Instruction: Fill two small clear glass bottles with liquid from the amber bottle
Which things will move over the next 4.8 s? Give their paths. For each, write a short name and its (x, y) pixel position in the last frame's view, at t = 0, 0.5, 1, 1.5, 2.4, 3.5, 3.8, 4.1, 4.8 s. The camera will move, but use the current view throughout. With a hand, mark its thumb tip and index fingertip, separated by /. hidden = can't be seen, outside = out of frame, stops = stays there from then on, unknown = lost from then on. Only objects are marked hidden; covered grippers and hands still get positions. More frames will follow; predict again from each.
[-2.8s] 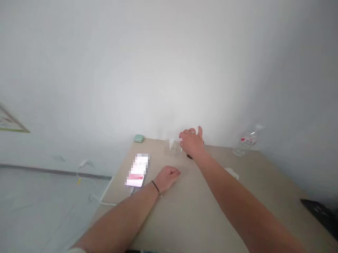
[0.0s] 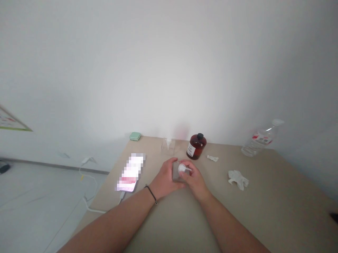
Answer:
left hand: (184, 186)/(177, 160) (184, 185)/(179, 162) (185, 186)/(179, 163) (184, 186)/(176, 160) (185, 187)/(185, 161) stops

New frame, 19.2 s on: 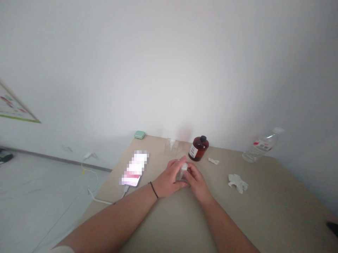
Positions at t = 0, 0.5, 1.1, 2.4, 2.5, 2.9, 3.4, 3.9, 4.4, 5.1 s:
white pump dispenser top: (184, 167) (185, 167) (185, 167) (186, 165) (186, 165) (194, 165) (196, 166) (196, 165) (197, 166) (215, 163)
left hand: (186, 185)/(187, 158) (186, 184)/(187, 157) (186, 184)/(187, 158) (186, 185)/(178, 153) (186, 186)/(179, 154) (187, 187)/(182, 156) (187, 187)/(183, 158) stops
right hand: (184, 171)/(182, 167) (183, 171)/(183, 166) (183, 171)/(182, 167) (185, 170)/(184, 163) (186, 170)/(185, 163) (193, 169)/(192, 162) (197, 170)/(194, 160) (196, 170)/(193, 160) (196, 169)/(196, 163) (215, 165)/(215, 160)

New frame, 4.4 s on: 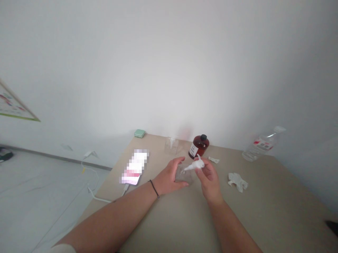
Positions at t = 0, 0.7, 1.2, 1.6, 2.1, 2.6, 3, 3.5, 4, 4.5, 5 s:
white pump dispenser top: (198, 164) (215, 162) (208, 165) (207, 163) (208, 163) (206, 163) (206, 163) (206, 163) hidden hidden hidden
amber bottle with white label: (199, 147) (199, 147) (199, 147) (199, 147) (199, 147) (199, 147) (199, 147) (197, 148) (204, 159) (198, 175) (200, 177)
left hand: (187, 186)/(184, 158) (187, 185)/(185, 159) (186, 185)/(185, 159) (187, 184)/(186, 160) (187, 185)/(185, 159) (187, 187)/(180, 155) (187, 187)/(180, 154) (186, 187)/(180, 154) (184, 183)/(179, 154) (185, 184)/(179, 154) (207, 192)/(207, 152)
right hand: (196, 167)/(196, 162) (216, 163)/(215, 159) (211, 166)/(208, 163) (211, 165)/(208, 161) (213, 167)/(208, 161) (214, 169)/(210, 164) (209, 149)/(209, 143) (199, 135)/(202, 137) (208, 141)/(210, 143) (201, 160)/(202, 162) (200, 161)/(203, 162)

